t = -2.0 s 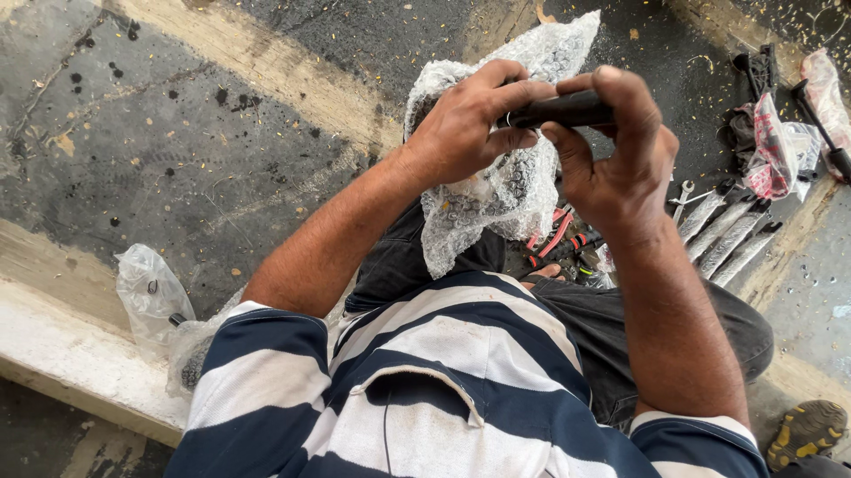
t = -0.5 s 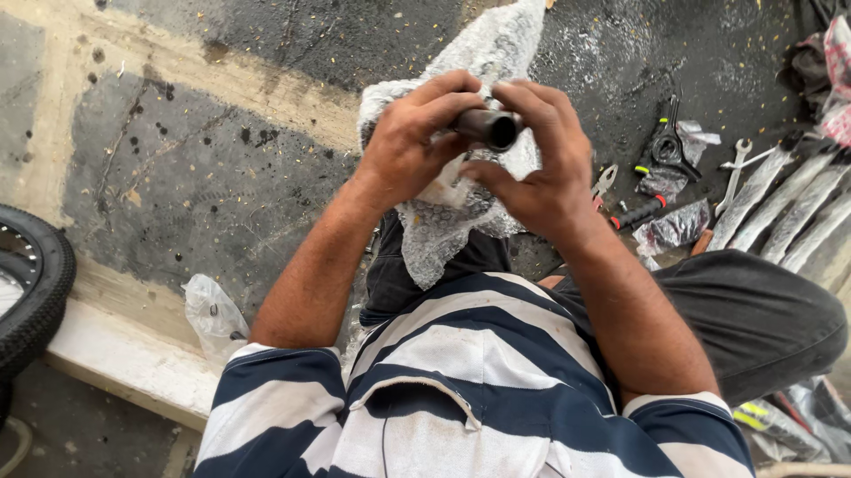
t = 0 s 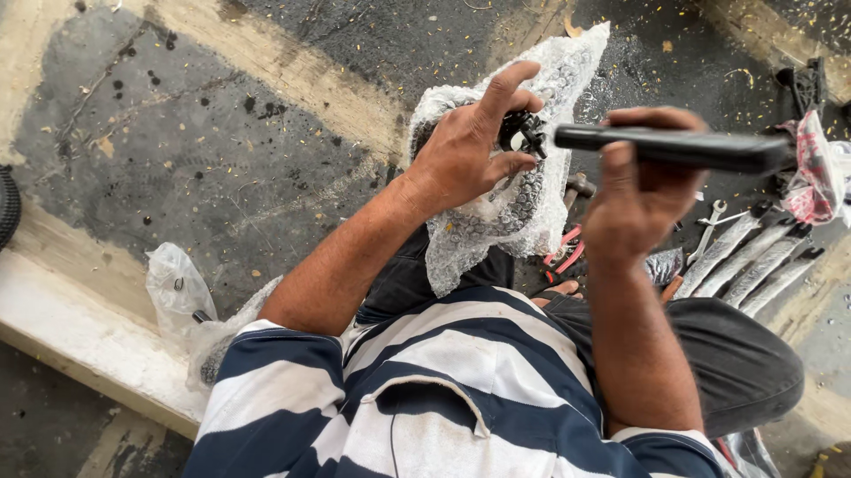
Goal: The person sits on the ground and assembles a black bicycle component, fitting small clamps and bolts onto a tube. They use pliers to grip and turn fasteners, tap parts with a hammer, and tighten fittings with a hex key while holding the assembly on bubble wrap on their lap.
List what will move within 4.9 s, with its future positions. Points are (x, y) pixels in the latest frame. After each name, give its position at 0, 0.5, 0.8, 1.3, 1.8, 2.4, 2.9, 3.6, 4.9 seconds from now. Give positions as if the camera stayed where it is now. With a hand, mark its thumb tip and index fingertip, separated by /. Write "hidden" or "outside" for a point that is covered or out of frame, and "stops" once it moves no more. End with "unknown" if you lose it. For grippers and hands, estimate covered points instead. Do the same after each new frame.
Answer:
black seat post tube: (669, 146) (626, 133) (575, 148) (568, 157) (575, 152) (491, 295) hidden hidden hidden
bubble-wrapped bicycle saddle: (503, 166) (497, 164) (494, 167) (489, 170) (484, 180) (483, 180) (490, 164) (509, 161) (508, 168)
black seat clamp with bolt: (521, 130) (516, 131) (516, 134) (512, 143) (516, 144) (452, 140) (463, 144) (511, 127) (531, 131)
left hand: (534, 169)/(531, 63) (528, 169)/(523, 63) (509, 162)/(528, 71) (490, 166)/(527, 112) (494, 167)/(528, 118) (446, 159)/(466, 111) (460, 178)/(480, 126) (510, 154)/(512, 64) (514, 156)/(543, 107)
right hand: (609, 139)/(653, 116) (570, 154)/(597, 125) (530, 163)/(542, 148) (527, 166)/(535, 153) (532, 161)/(544, 145) (484, 214)/(488, 210) (517, 205)/(516, 201) (617, 146)/(622, 134) (559, 134)/(558, 116)

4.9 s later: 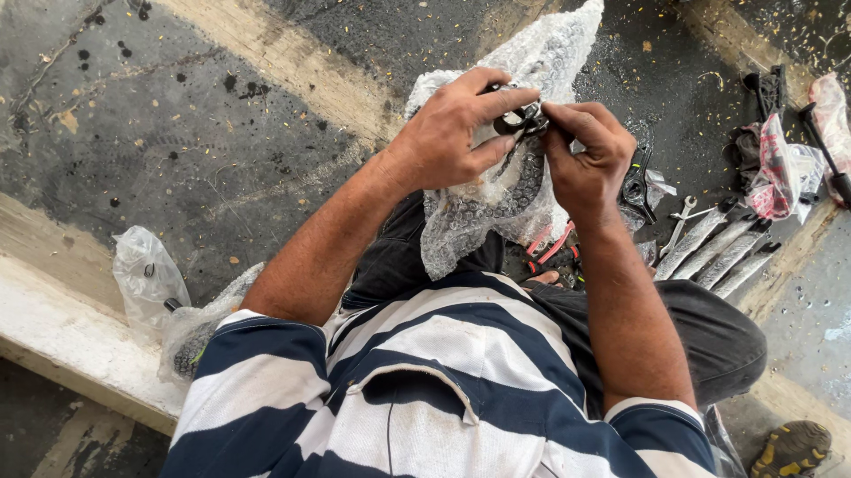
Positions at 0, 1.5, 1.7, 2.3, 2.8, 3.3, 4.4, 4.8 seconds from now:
black seat clamp with bolt: (521, 117) (524, 125) (522, 124) (513, 126) (509, 122) (502, 122) (511, 131) (508, 131)
left hand: (505, 142)/(535, 93) (516, 144)/(534, 104) (514, 142)/(532, 105) (501, 147)/(528, 81) (504, 149)/(519, 84) (497, 90)/(507, 80) (503, 146)/(518, 117) (504, 148)/(514, 123)
right hand: (548, 122)/(548, 104) (528, 146)/(545, 115) (527, 140)/(545, 113) (519, 144)/(536, 117) (516, 141)/(537, 127) (507, 143)/(528, 127) (515, 150)/(533, 134) (521, 140)/(532, 129)

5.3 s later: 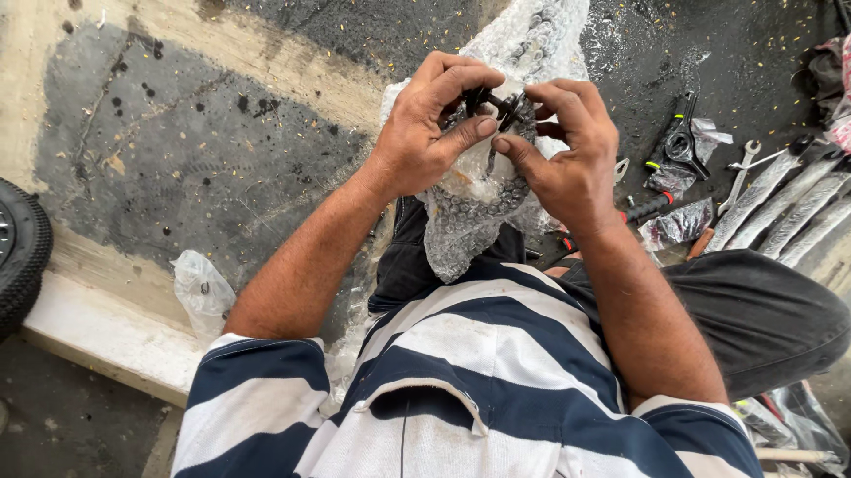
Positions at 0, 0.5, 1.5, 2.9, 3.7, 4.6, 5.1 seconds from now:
bubble-wrapped bicycle saddle: (485, 143) (481, 149) (480, 151) (475, 144) (492, 140) (485, 147) (467, 148)
black seat clamp with bolt: (495, 105) (506, 109) (495, 117) (490, 116) (498, 116) (487, 120) (411, 120)
left hand: (492, 125)/(497, 82) (498, 113)/(506, 85) (501, 142)/(503, 90) (480, 145)/(483, 74) (512, 159)/(491, 70) (509, 159)/(472, 70) (441, 155)/(397, 82)
right hand: (492, 140)/(527, 88) (512, 128)/(527, 96) (521, 87)/(525, 81) (497, 138)/(526, 100) (563, 121)/(599, 92) (595, 126)/(613, 111) (537, 188)/(541, 180)

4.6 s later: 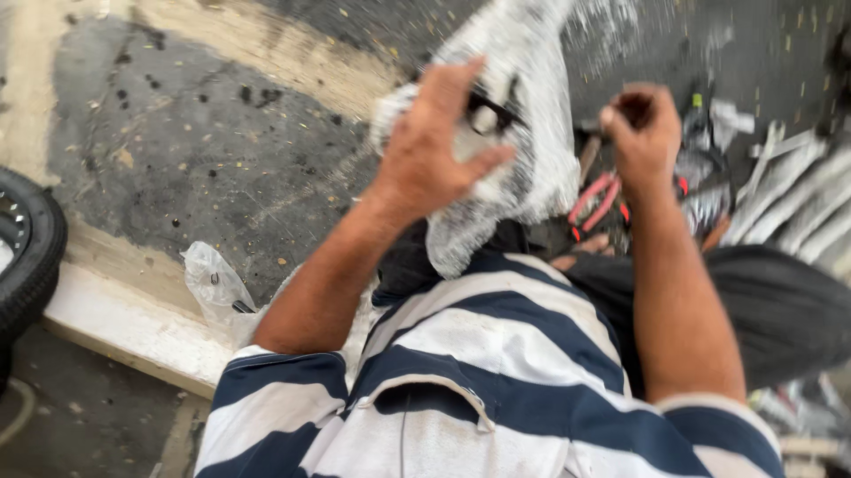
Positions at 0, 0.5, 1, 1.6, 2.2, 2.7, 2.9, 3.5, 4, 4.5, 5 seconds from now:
bubble-wrapped bicycle saddle: (489, 139) (470, 141) (491, 128) (493, 129) (490, 136) (488, 137) (488, 135) (499, 122) (496, 130) (491, 133) (489, 136)
black seat clamp with bolt: (491, 112) (412, 113) (461, 117) (487, 106) (500, 100) (498, 101) (500, 100) (513, 95) (509, 98) (508, 102) (503, 103)
left hand: (514, 151)/(475, 59) (442, 150)/(397, 74) (489, 154)/(447, 74) (512, 143)/(496, 69) (506, 126)/(500, 61) (504, 126)/(500, 63) (504, 126)/(500, 63) (528, 130)/(460, 26) (521, 133)/(460, 27) (514, 133)/(501, 56) (507, 133)/(502, 65)
right hand: (607, 112)/(626, 96) (546, 176)/(551, 167) (515, 155)/(509, 142) (573, 127)/(579, 108) (519, 125)/(534, 101) (520, 125)/(527, 101) (519, 124)/(530, 102) (540, 117)/(554, 96) (538, 126)/(555, 104) (529, 123)/(550, 100) (517, 129)/(534, 104)

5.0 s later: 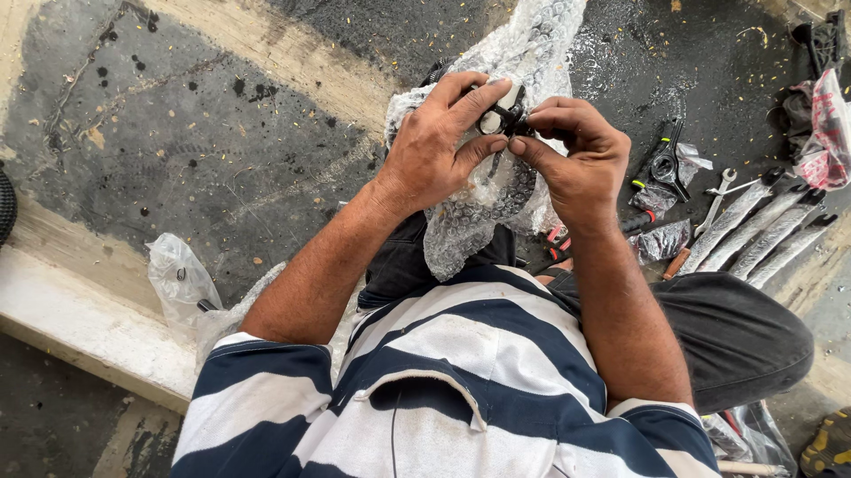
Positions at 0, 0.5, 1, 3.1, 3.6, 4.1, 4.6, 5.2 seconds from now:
bubble-wrapped bicycle saddle: (488, 146) (486, 147) (479, 144) (476, 95) (470, 140) stops
black seat clamp with bolt: (503, 117) (496, 114) (485, 114) (458, 84) (447, 97) (441, 115) (456, 117) (485, 112)
left hand: (505, 145)/(507, 80) (499, 142)/(498, 78) (499, 142)/(489, 77) (472, 98)/(458, 59) (466, 109)/(449, 68) (464, 126)/(446, 82) (474, 133)/(460, 82) (497, 132)/(487, 78)

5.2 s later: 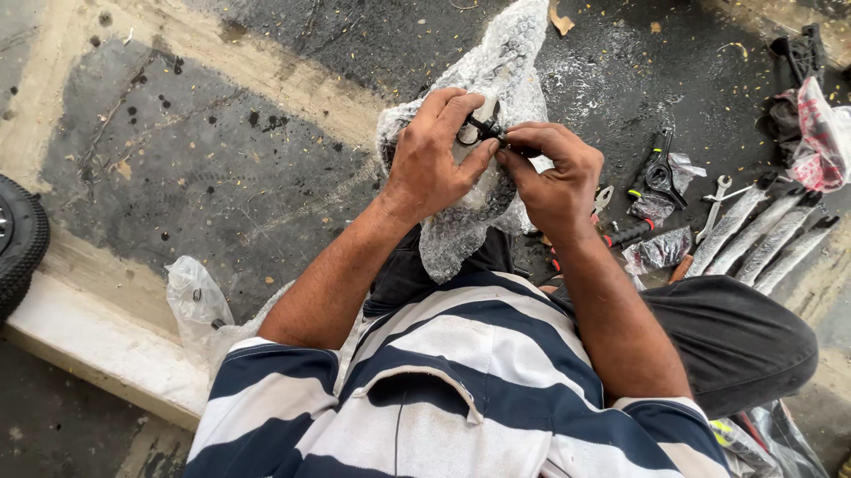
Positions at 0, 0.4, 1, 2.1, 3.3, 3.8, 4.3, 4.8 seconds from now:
black seat post tube: hidden hidden hidden hidden hidden hidden (532, 252) (601, 175)
bubble-wrapped bicycle saddle: (472, 153) (474, 152) (476, 153) (473, 152) (467, 148) (468, 149) (463, 160) (454, 158)
black seat clamp with bolt: (479, 127) (480, 128) (480, 127) (478, 129) (475, 135) (478, 135) (428, 98) (403, 118)
left hand: (491, 144)/(479, 96) (488, 144)/(480, 97) (489, 143)/(482, 96) (461, 132)/(474, 97) (456, 140)/(471, 102) (458, 143)/(473, 102) (434, 124)/(425, 70) (408, 144)/(397, 83)
right hand: (504, 152)/(510, 136) (504, 151)/(512, 133) (505, 150)/(516, 128) (497, 146)/(511, 129) (492, 152)/(503, 133) (478, 151)/(503, 126) (579, 159)/(591, 165) (474, 285)/(473, 275)

